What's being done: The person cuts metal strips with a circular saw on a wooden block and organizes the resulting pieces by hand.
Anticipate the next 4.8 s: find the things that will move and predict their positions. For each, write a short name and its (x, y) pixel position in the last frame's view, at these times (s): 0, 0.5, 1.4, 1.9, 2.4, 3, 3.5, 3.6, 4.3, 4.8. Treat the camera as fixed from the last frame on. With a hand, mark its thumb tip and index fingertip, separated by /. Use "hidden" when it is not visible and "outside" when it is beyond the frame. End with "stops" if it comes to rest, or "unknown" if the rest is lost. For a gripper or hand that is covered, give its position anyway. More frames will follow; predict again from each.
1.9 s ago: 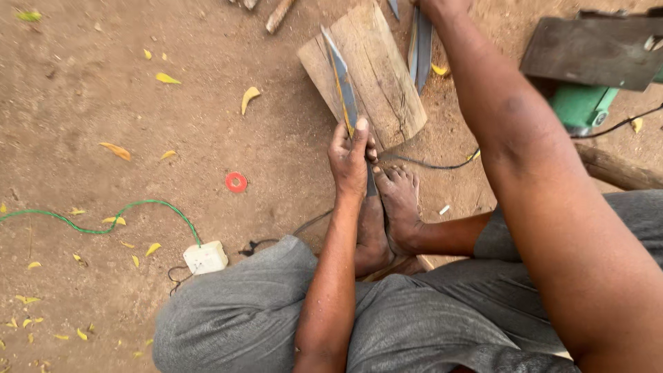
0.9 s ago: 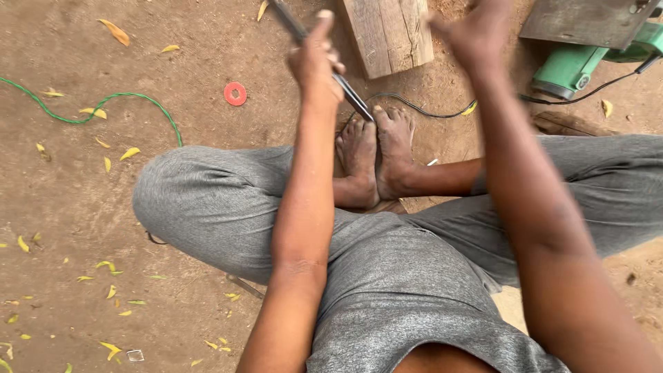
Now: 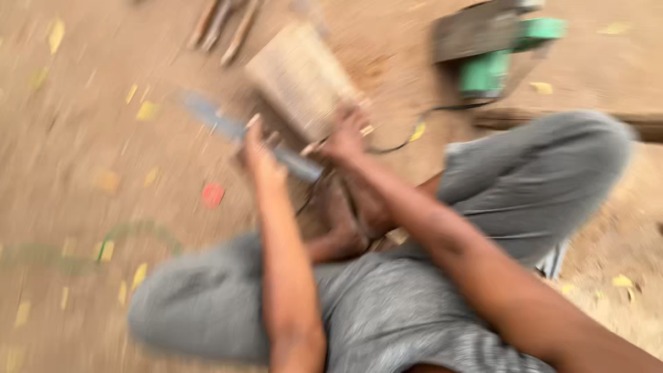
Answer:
wooden block: (306, 83) (320, 63) (314, 81) (310, 91) stops
pointed metal strip with yellow edge: (249, 135) (246, 142) (240, 128) (267, 119) (293, 111) (283, 106) (297, 104) (291, 91) (305, 94) (305, 94)
pointed metal strip: hidden hidden (232, 126) (264, 118) (304, 107) (303, 94) (302, 101) (297, 90) (310, 86) (310, 86)
left hand: (253, 122)/(252, 125) (253, 127)/(254, 141) (241, 119)/(246, 122) (262, 115)/(269, 111) (290, 115)/(285, 115) (293, 132)/(294, 132) (321, 138)/(311, 135) (314, 135)/(312, 136) (277, 119)/(271, 122) (286, 128)/(274, 129)
right hand: (307, 154)/(345, 96) (355, 112)/(377, 75) unknown

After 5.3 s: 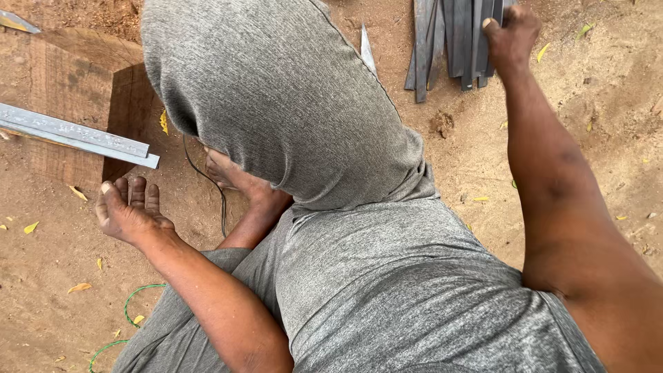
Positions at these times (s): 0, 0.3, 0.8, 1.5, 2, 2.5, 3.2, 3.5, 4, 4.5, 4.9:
gray metal strip: hidden hidden hidden (454, 9) (508, 50) (57, 214) (125, 216) (114, 204) (63, 174) stops
gray metal strip: hidden hidden hidden (457, 8) (529, 32) (93, 167) (136, 192) (131, 184) (135, 187) (90, 142) (103, 129)
gray metal strip: hidden hidden hidden (458, 7) (536, 27) (102, 155) (167, 186) (160, 181) (162, 184) (160, 187) (135, 170)
gray metal strip: hidden hidden hidden (454, 9) (522, 38) (47, 227) (127, 247) (123, 241) (123, 244) (119, 251) (99, 239)
left hand: (105, 185)/(106, 191) (105, 183)/(105, 188) (114, 183)/(116, 184) (120, 182)/(120, 182) (63, 210)/(64, 206) (96, 203)/(102, 171) (125, 213)/(140, 201) (129, 205)/(139, 198) (129, 209)/(136, 198) (120, 226)/(124, 201) (108, 206)/(122, 194)
right hand: (491, 27)/(495, 21) (435, 56)/(440, 53) (414, 48)/(439, 47) (452, 39)/(450, 30) (513, 75)/(495, 91) (134, 207)/(130, 190) (159, 198)/(147, 180) (144, 194)/(138, 184) (150, 185)/(149, 165) (116, 160)/(114, 152) (155, 216)/(152, 197)

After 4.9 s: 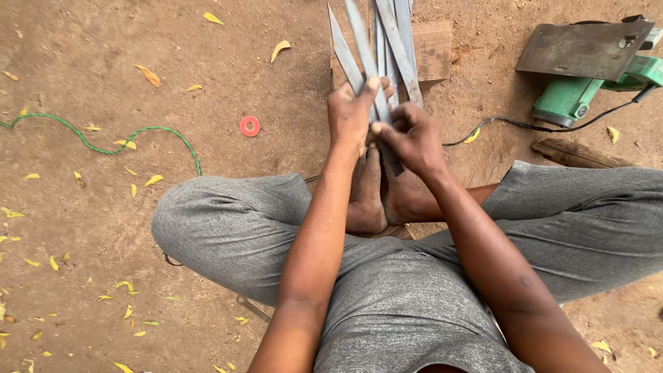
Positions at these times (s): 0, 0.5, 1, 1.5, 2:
gray metal strip: (373, 81) (407, 61) stops
gray metal strip: (356, 83) (368, 97) (430, 81) (473, 85) (473, 85)
left hand: (374, 80)/(372, 84) (375, 76)/(367, 80) (412, 91)/(383, 62) (405, 88)/(389, 75) (396, 99)/(384, 86)
right hand: (376, 126)/(392, 120) (453, 132)/(464, 126) (569, 324)/(570, 322) (483, 273)/(511, 296) (489, 267)/(509, 286)

